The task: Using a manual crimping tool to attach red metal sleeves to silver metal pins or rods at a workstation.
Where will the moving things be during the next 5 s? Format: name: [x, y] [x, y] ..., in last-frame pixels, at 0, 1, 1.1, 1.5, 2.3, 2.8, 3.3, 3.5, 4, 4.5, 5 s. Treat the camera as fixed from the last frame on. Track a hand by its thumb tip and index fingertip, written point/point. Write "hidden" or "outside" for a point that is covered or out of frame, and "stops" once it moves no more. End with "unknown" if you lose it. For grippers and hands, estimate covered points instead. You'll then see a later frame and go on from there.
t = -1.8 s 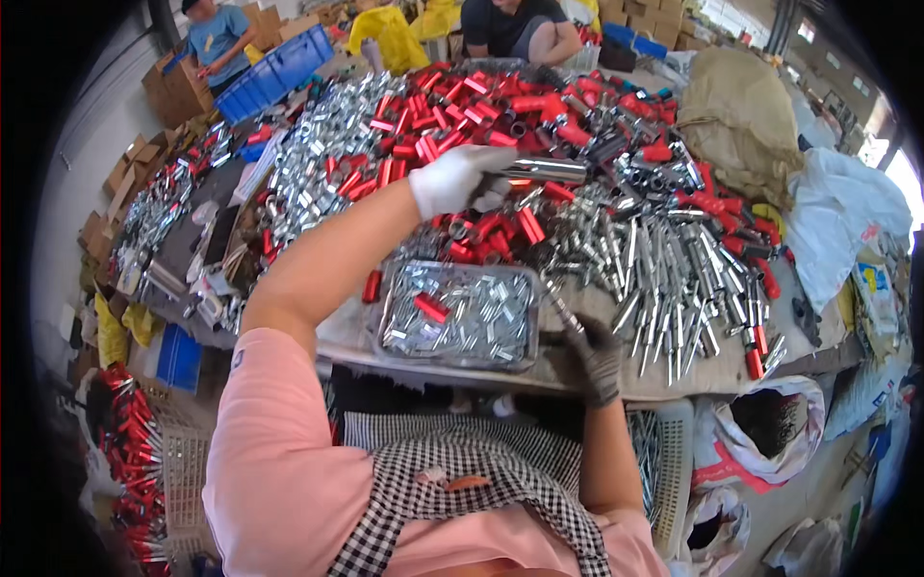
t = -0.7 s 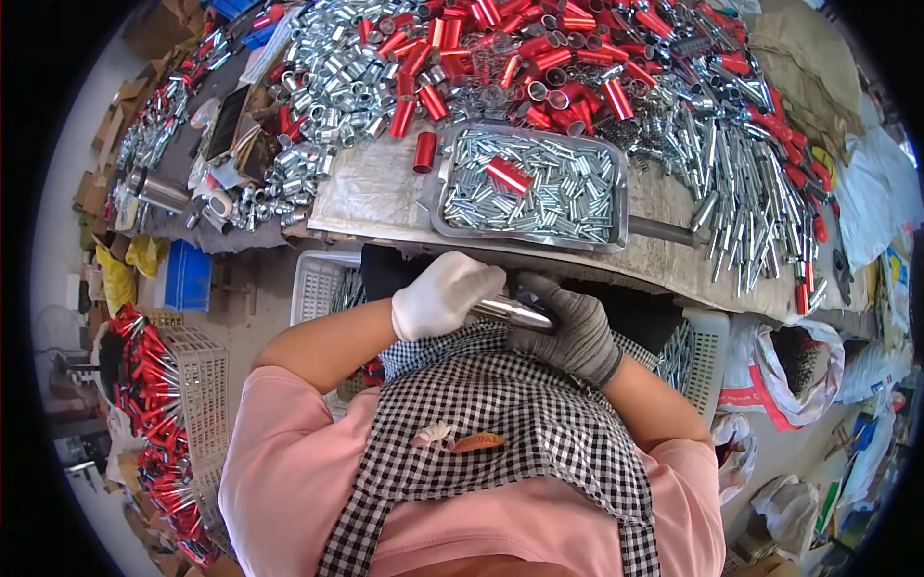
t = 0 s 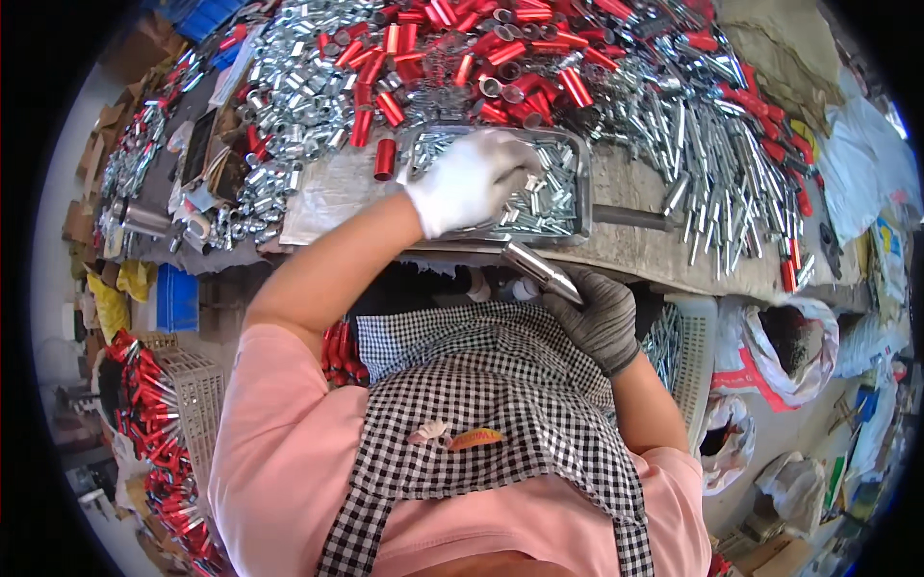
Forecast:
silver metal tube: [541, 271] hidden hidden hidden hidden hidden hidden hidden [508, 256] [464, 318] [493, 312]
small silver pins: [531, 183] hidden hidden hidden hidden hidden hidden hidden hidden hidden [473, 288]
left hand: [523, 174]/[533, 167] [114, 343]/[114, 341] [113, 339]/[113, 338] [111, 336]/[111, 334] [107, 327]/[111, 328] [107, 324]/[109, 323] [106, 323]/[110, 321] [107, 328]/[110, 328] [123, 248]/[118, 233] [442, 300]/[440, 298] [459, 269]/[460, 279]
right hand: [544, 300]/[558, 273] [528, 265]/[540, 245] [531, 267]/[546, 236] [534, 270]/[545, 240] [540, 267]/[548, 233] [531, 275]/[537, 237] [540, 277]/[547, 242] [530, 277]/[534, 241] [512, 282]/[519, 247] [448, 333]/[446, 303] [484, 341]/[486, 272]

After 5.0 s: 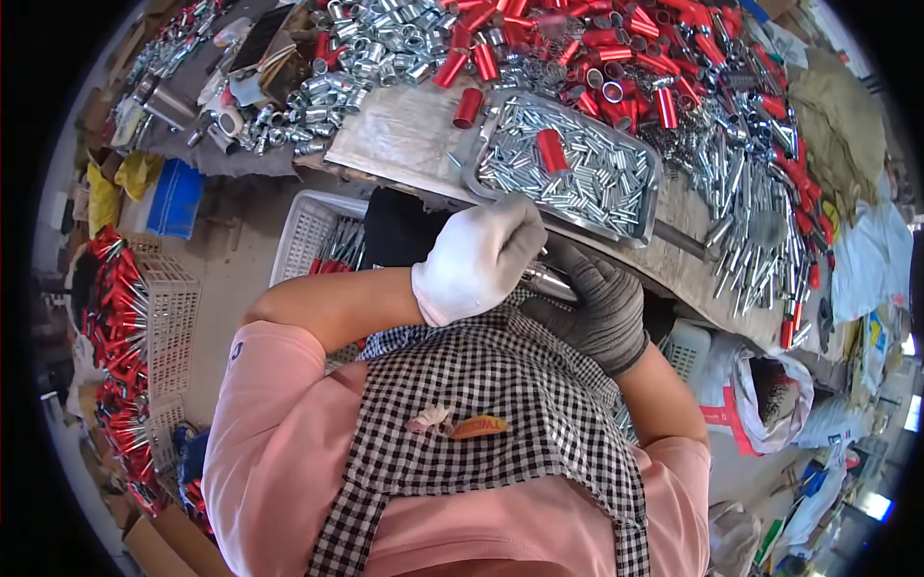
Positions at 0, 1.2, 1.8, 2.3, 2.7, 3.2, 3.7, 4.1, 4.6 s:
silver metal tube: [546, 281] [556, 287] [541, 285] [594, 255] [587, 248] [566, 257] [562, 264] [558, 266] [521, 297]
red metal sleeve: [552, 150] [552, 150] [552, 150] [563, 154] [574, 159] [582, 182] [563, 189] [563, 201] [546, 242]
left hand: [533, 228]/[529, 238] [534, 280]/[541, 268] [525, 299]/[512, 263] [576, 157]/[534, 116] [570, 147]/[575, 142] [574, 163]/[599, 152] [570, 231]/[573, 160] [562, 242]/[575, 177] [553, 212]/[570, 230]
right hand: [528, 308]/[550, 240] [547, 309]/[570, 266] [556, 305]/[574, 265] [603, 313]/[600, 272] [609, 297]/[570, 266] [584, 285]/[543, 259] [582, 268]/[540, 263] [575, 274]/[538, 267] [669, 202]/[678, 189]

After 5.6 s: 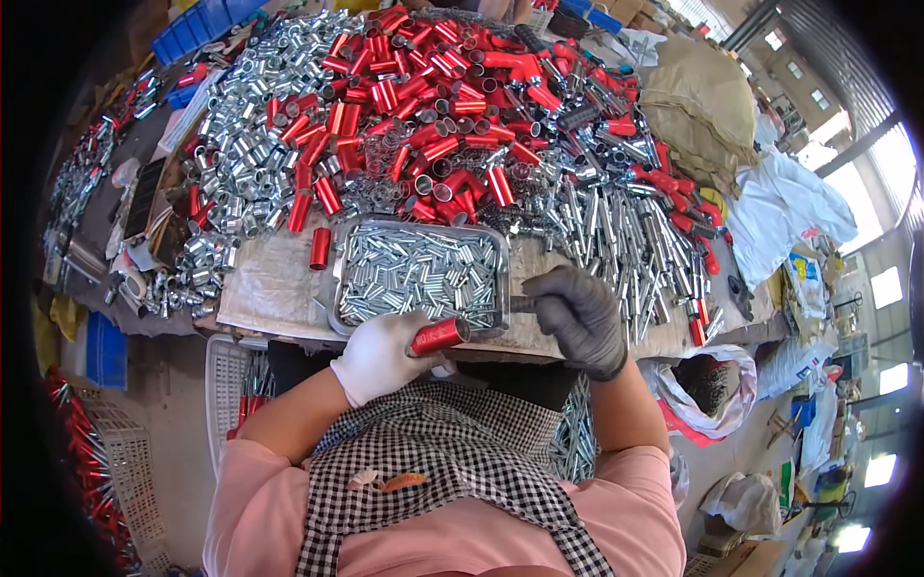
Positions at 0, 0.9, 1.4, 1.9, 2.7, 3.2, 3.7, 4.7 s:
silver metal tube: hidden hidden hidden [376, 358] [381, 425] [318, 334] [332, 342] [339, 340]
red metal sleeve: [437, 338] [416, 322] [413, 338] [428, 354] [419, 423] [402, 364] [387, 341] [419, 362]
red pistol-grip handle: hidden hidden [702, 207] [551, 348] [488, 414] [456, 399] [482, 376] [471, 392]
dark coil spring: [523, 299] [437, 304] [437, 316] [480, 351] hidden hidden [428, 354] hidden
left hand: [437, 362]/[430, 339] [432, 358]/[415, 336] [435, 364]/[419, 343] [409, 364]/[407, 344] [398, 450]/[397, 431] [360, 348]/[352, 342] [367, 363]/[378, 337] [395, 358]/[384, 347]
right hand: [537, 306]/[529, 293] [652, 209]/[671, 186] [683, 224]/[685, 214] [553, 379]/[534, 322] [492, 426]/[457, 417] [449, 403]/[416, 374] [457, 404]/[446, 355] [448, 401]/[431, 372]

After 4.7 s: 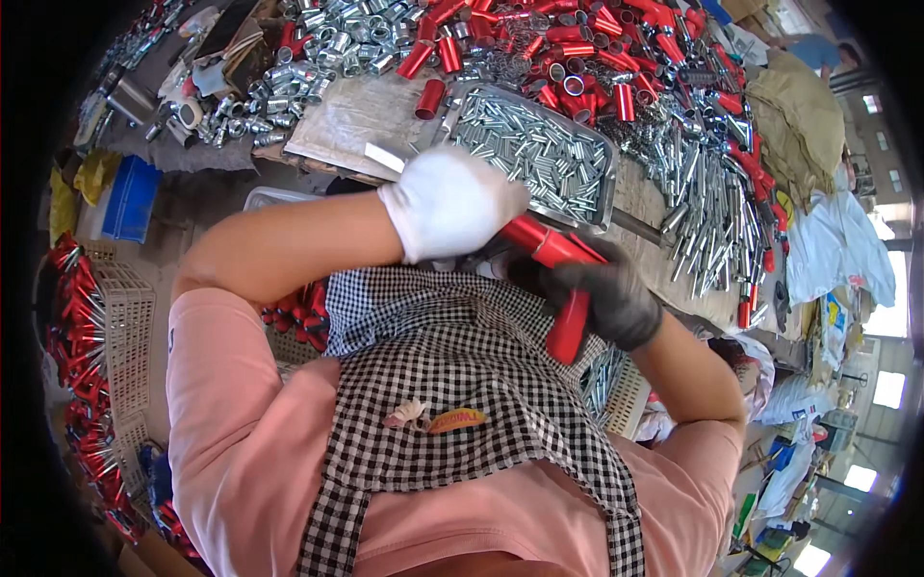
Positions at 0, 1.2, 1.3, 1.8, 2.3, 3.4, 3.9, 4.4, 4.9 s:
silver metal tube: [440, 188] hidden hidden hidden [451, 132] [450, 277] [433, 211] [454, 123] [513, 169]
red metal sleeve: [525, 232] [502, 293] [493, 314] [509, 304] [504, 232] [498, 283] [501, 251] [503, 192] hidden
red pistol-grip handle: [575, 277] [560, 271] [553, 297] [575, 317] [535, 322] [573, 287] [549, 293] [538, 251] [482, 248]
left hand: [499, 221]/[489, 208] [500, 322]/[499, 308] [477, 351]/[477, 329] [484, 323]/[478, 309] [484, 197]/[477, 183] [459, 289]/[455, 269] [465, 236]/[458, 226] [445, 87]/[462, 89] [520, 227]/[508, 224]
right hand: [555, 277]/[532, 248] [562, 301]/[540, 266] [562, 321]/[538, 292] [570, 329]/[543, 303] [546, 265]/[482, 257] [545, 304]/[534, 259] [535, 300]/[524, 263] [514, 253]/[537, 213] [524, 258]/[556, 191]

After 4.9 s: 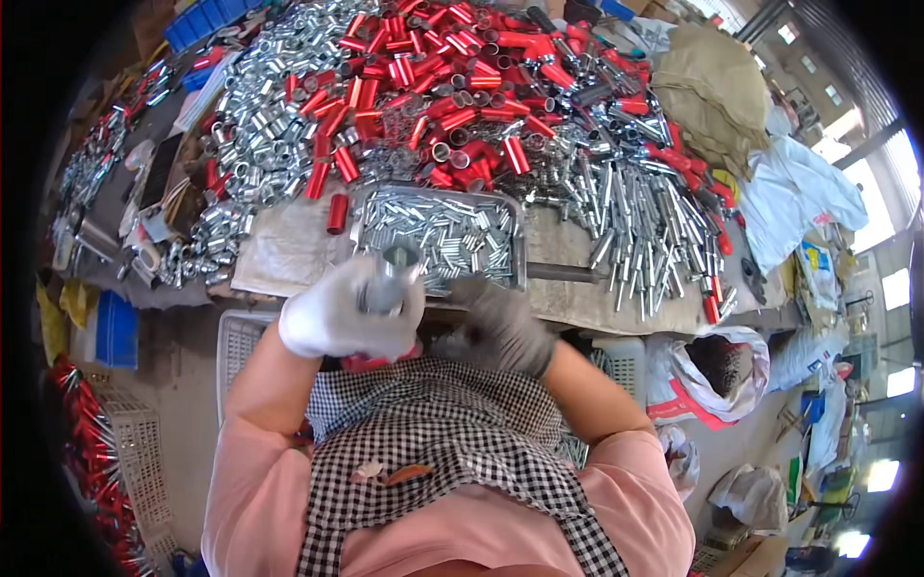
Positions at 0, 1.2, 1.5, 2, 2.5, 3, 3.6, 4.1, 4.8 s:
silver metal tube: [387, 281] [414, 339] [424, 323] [407, 330] [415, 356] [402, 357] [400, 361] [400, 366] [401, 369]
red pistol-grip handle: [378, 358] hidden hidden hidden [333, 364] [323, 372] [321, 374] [323, 372] hidden
silver threaded end cap: hidden hidden hidden hidden [430, 346] [407, 348] [404, 354] [414, 361] [398, 382]
left hand: [406, 332]/[397, 331] [427, 351]/[443, 320] [430, 336]/[433, 323] [424, 351]/[416, 319] [429, 370]/[426, 342] [416, 373]/[409, 338] [418, 377]/[411, 343] [418, 383]/[412, 350] [420, 394]/[429, 348]
right hand: [454, 339]/[461, 271] [440, 343]/[409, 322] [496, 291]/[469, 245] [603, 150]/[611, 154] [451, 353]/[420, 349] [434, 372]/[403, 298] [427, 360]/[408, 302] [433, 378]/[406, 346] [401, 426]/[361, 379]

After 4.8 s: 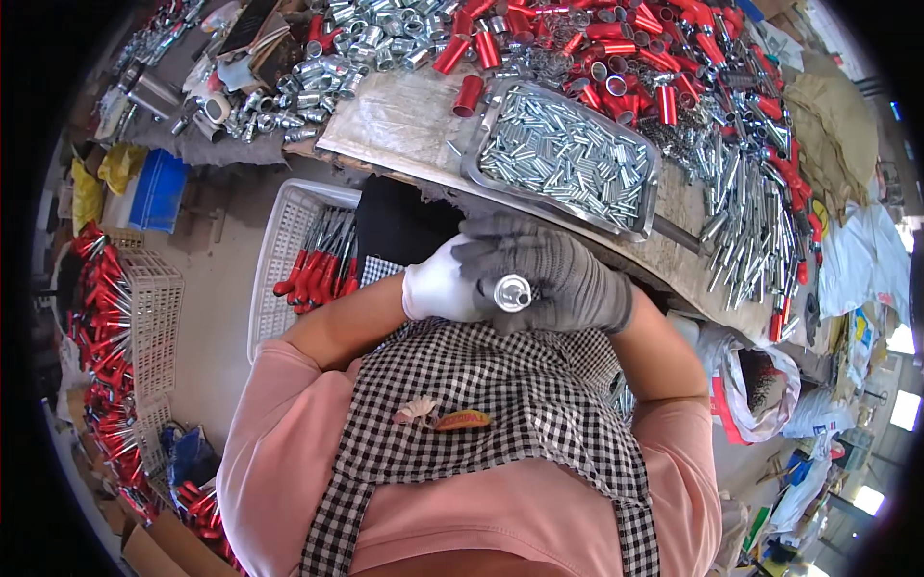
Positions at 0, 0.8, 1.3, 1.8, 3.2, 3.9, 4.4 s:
silver threaded end cap: [513, 293] [527, 294] [526, 313] [522, 282] hidden hidden [470, 244]
left hand: [514, 312]/[543, 265] [532, 297]/[530, 284] [536, 327]/[556, 304] [538, 289]/[545, 259] [517, 261]/[533, 262] [522, 284]/[521, 277] [466, 216]/[485, 215]
right hand: [498, 343]/[472, 279] [528, 323]/[509, 254] [511, 343]/[483, 252] [482, 325]/[497, 253] [515, 257]/[507, 254] [546, 253]/[540, 240] [576, 329]/[553, 303]

